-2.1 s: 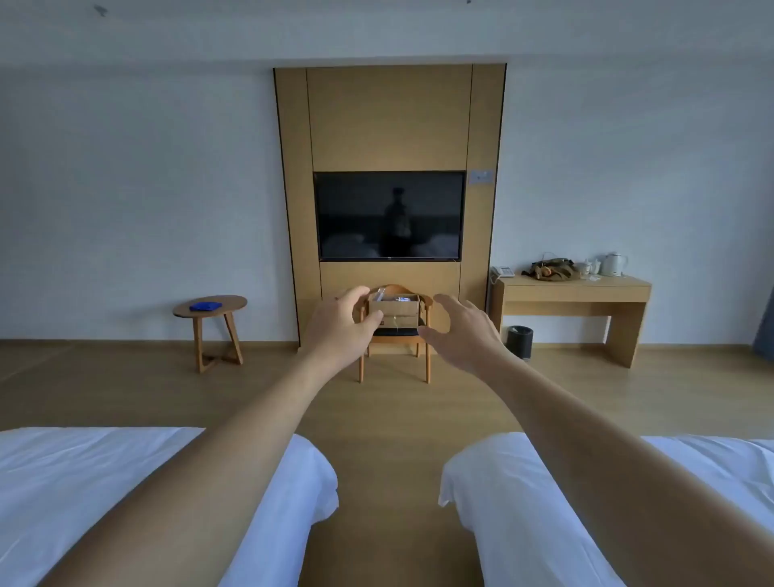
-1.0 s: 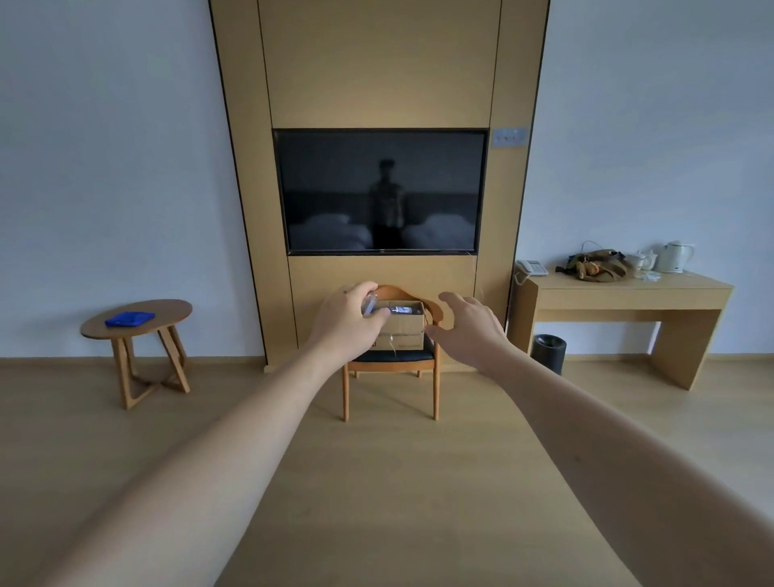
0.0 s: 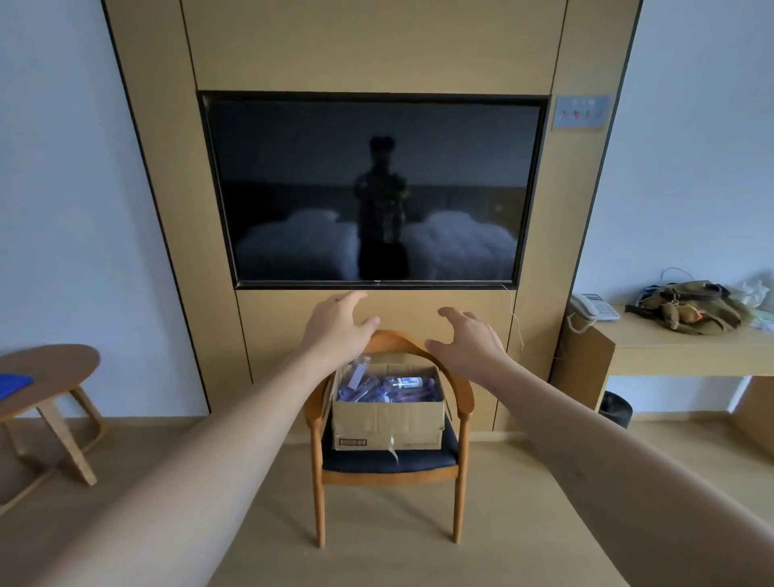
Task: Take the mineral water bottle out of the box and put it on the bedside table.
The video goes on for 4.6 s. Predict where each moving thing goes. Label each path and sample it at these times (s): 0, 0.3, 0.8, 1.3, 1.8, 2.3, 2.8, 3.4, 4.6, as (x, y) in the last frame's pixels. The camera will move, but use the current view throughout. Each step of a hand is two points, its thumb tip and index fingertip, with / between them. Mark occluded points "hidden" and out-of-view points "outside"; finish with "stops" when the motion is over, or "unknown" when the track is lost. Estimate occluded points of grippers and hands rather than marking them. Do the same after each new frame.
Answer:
clear water bottle with white cap: (357, 374) (357, 374) (357, 374) (357, 374) (357, 374) (361, 373) (360, 378) (368, 334) (552, 311)
clear water bottle with white cap: (406, 382) (406, 382) (406, 382) (406, 382) (406, 382) (405, 382) (406, 386) (397, 333) (587, 357)
left hand: (376, 316)/(364, 291) (384, 284)/(375, 268) (386, 267)/(378, 258) (368, 297)/(361, 292) (362, 345)/(356, 344) (365, 373)/(356, 362) (362, 381)/(357, 365) (380, 326)/(374, 321) (569, 300)/(584, 297)
right hand: (424, 339)/(437, 306) (413, 304)/(424, 281) (408, 275)/(415, 261) (385, 305)/(391, 298) (382, 347)/(388, 346) (397, 384)/(391, 379) (398, 389)/(390, 384) (391, 321)/(392, 323) (581, 306)/(590, 321)

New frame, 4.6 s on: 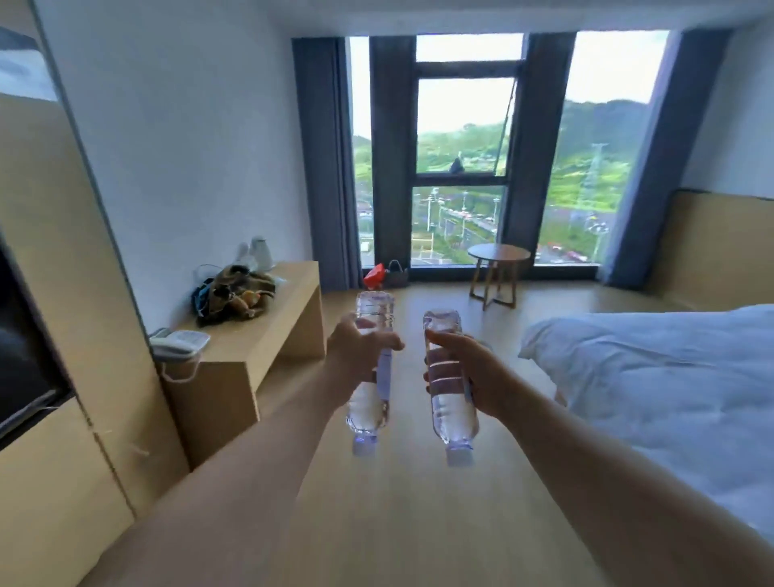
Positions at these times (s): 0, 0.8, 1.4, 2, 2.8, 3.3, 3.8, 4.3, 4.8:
clear water bottle with white cap: (371, 369) outside outside outside outside outside outside outside outside
clear water bottle with white cap: (450, 385) outside outside outside outside outside outside outside outside
left hand: (408, 340)/(378, 327) outside outside outside outside outside outside outside outside
right hand: (424, 338)/(428, 347) outside outside outside outside outside outside outside outside

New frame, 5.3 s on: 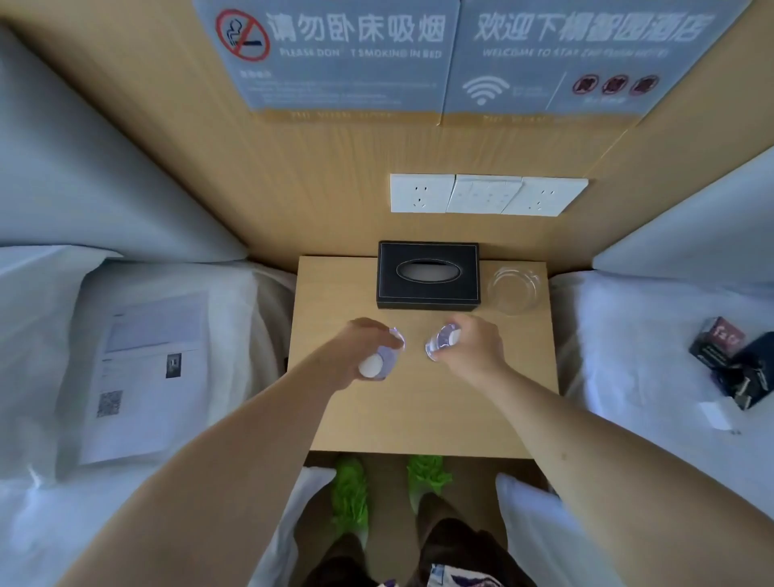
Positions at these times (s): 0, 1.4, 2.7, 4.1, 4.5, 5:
clear water bottle with white cap: (380, 357) (398, 314) (371, 378) hidden hidden hidden
clear water bottle with white cap: (444, 341) (429, 314) (411, 381) hidden hidden hidden
left hand: (398, 347)/(389, 341) (407, 278)/(396, 293) (568, 245)/(549, 172) unknown
right hand: (438, 355)/(438, 337) (435, 320)/(426, 303) (586, 337)/(630, 264) unknown

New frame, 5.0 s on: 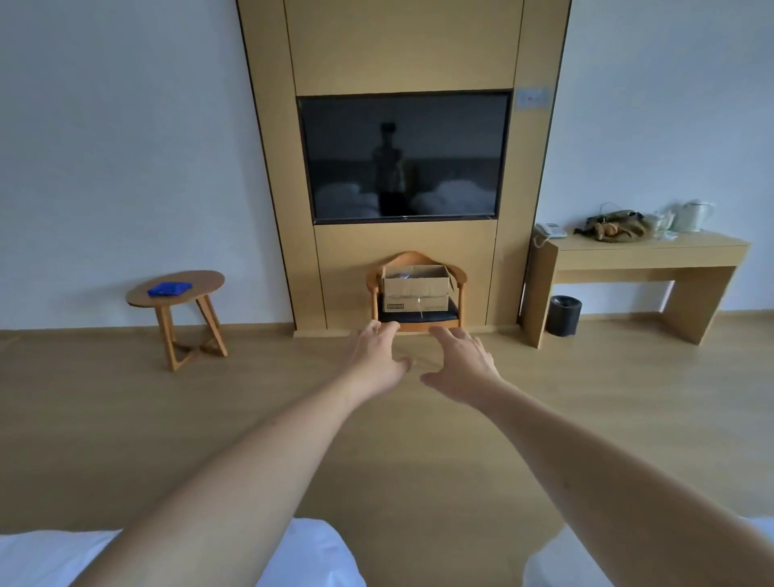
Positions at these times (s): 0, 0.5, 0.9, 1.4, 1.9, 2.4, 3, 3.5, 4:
left hand: (413, 357)/(396, 324) (422, 287)/(412, 269) (413, 269)/(408, 258) (401, 245)/(398, 240) (408, 245)/(403, 241) (407, 257)/(402, 255) (404, 275)/(398, 274) (408, 283)/(401, 283) (411, 272)/(403, 276)
right hand: (421, 376)/(430, 324) (433, 296)/(440, 268) (423, 276)/(428, 256) (410, 255)/(416, 242) (416, 256)/(419, 248) (417, 264)/(419, 261) (422, 278)/(421, 276) (424, 288)/(421, 286) (420, 273)/(420, 273)

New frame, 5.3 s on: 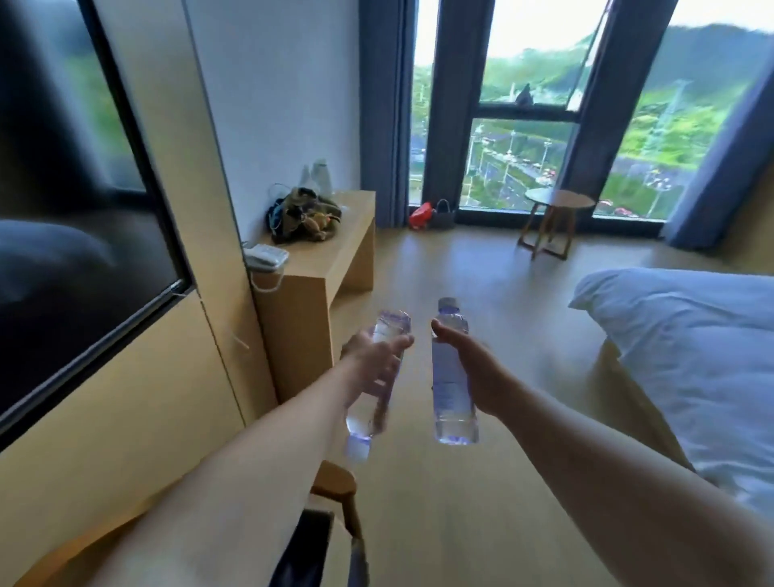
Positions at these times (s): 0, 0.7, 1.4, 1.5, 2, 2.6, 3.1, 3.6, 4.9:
clear water bottle with white cap: (376, 382) outside outside outside outside outside outside outside outside
clear water bottle with white cap: (452, 375) outside outside outside outside outside outside outside outside
left hand: (411, 339)/(396, 342) outside outside outside outside outside outside outside outside
right hand: (429, 326)/(428, 340) outside outside outside outside outside outside outside outside

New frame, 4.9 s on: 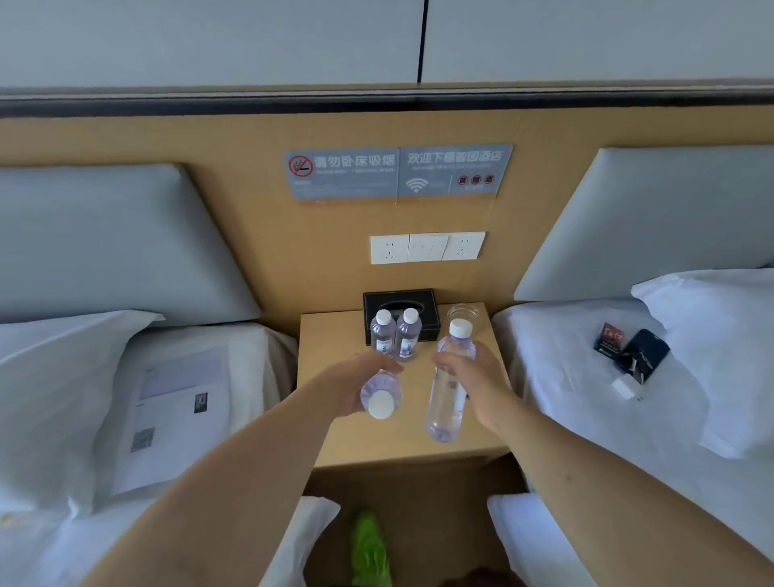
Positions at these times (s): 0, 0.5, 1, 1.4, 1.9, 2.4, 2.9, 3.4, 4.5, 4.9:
clear water bottle with white cap: (381, 392) (388, 365) (394, 360) (397, 355) (396, 347) (396, 342) (390, 346) (390, 351) hidden hidden
clear water bottle with white cap: (451, 381) (439, 341) (433, 334) (431, 330) (430, 327) (431, 326) (431, 326) (431, 326) hidden hidden
left hand: (401, 374)/(390, 376) (397, 354)/(390, 359) (399, 351)/(397, 354) (400, 344)/(400, 349) (389, 343)/(397, 346) (360, 352)/(364, 363) (356, 343)/(354, 350) (437, 276)/(431, 263) unknown
right hand: (429, 355)/(445, 349) (426, 321)/(442, 324) (425, 317)/(436, 322) (422, 297)/(438, 319) (442, 309)/(445, 324) (390, 341)/(400, 342) (389, 341)/(402, 329) (462, 307)/(485, 281) unknown

